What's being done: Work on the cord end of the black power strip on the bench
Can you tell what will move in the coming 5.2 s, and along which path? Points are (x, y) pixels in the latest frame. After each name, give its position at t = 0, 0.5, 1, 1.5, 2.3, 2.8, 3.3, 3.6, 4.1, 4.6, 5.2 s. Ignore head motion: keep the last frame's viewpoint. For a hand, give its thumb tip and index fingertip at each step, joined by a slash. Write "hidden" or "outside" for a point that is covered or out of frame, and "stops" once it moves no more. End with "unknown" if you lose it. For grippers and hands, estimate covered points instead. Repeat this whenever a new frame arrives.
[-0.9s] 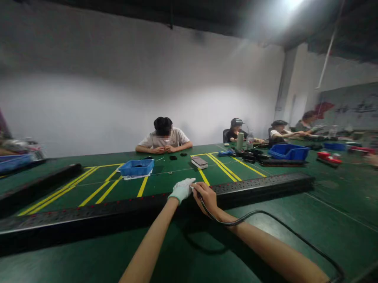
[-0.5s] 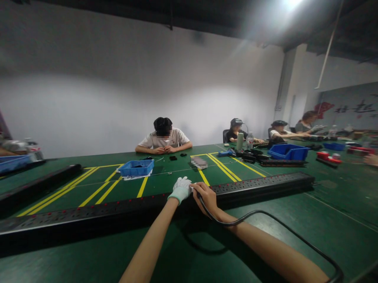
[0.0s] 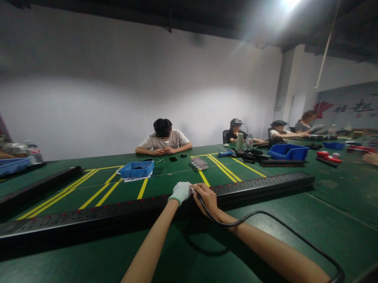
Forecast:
left hand: (193, 190)/(191, 186) (195, 189)/(194, 185) (192, 187)/(194, 178) (192, 191)/(190, 187) (191, 186)/(193, 173) (193, 189)/(193, 185) (192, 187)/(196, 181) (191, 187)/(195, 175) (191, 187)/(195, 183) (193, 191)/(190, 186) (194, 189)/(193, 183)

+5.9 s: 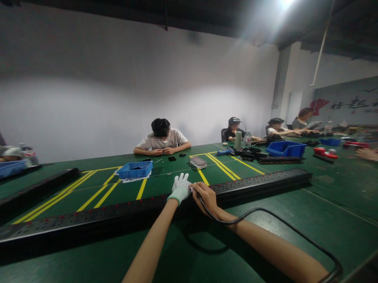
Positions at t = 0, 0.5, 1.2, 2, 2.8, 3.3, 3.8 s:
left hand: (190, 187)/(192, 184) (192, 190)/(190, 186) (190, 186)/(193, 176) (192, 191)/(190, 186) stops

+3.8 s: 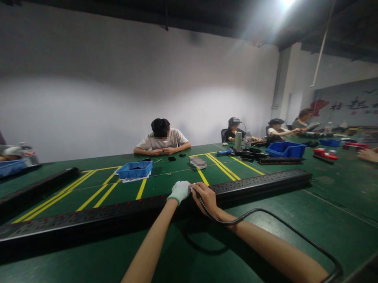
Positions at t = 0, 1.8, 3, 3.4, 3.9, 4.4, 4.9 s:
black power cord with plug: (241, 219) (242, 218) (248, 204) (246, 201) (248, 190) (231, 201) (232, 214)
left hand: (193, 190)/(190, 186) (191, 191)/(189, 186) (181, 190)/(177, 187) (180, 188)/(174, 188) (179, 189)/(174, 189) (178, 191)/(175, 188) (183, 191)/(180, 188)
right hand: (194, 190)/(189, 185) (194, 190)/(189, 185) (192, 184)/(192, 184) (194, 183)/(198, 187) (187, 173)/(190, 177) (182, 189)/(184, 190) (185, 192)/(185, 190)

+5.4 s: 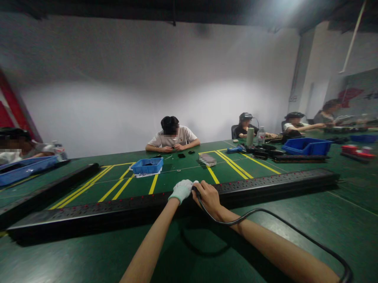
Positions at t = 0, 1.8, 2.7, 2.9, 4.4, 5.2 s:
left hand: (193, 189)/(191, 185) (194, 190)/(192, 185) (195, 187)/(194, 183) (195, 188)/(194, 183) (195, 181)/(190, 170) (195, 185)/(194, 178)

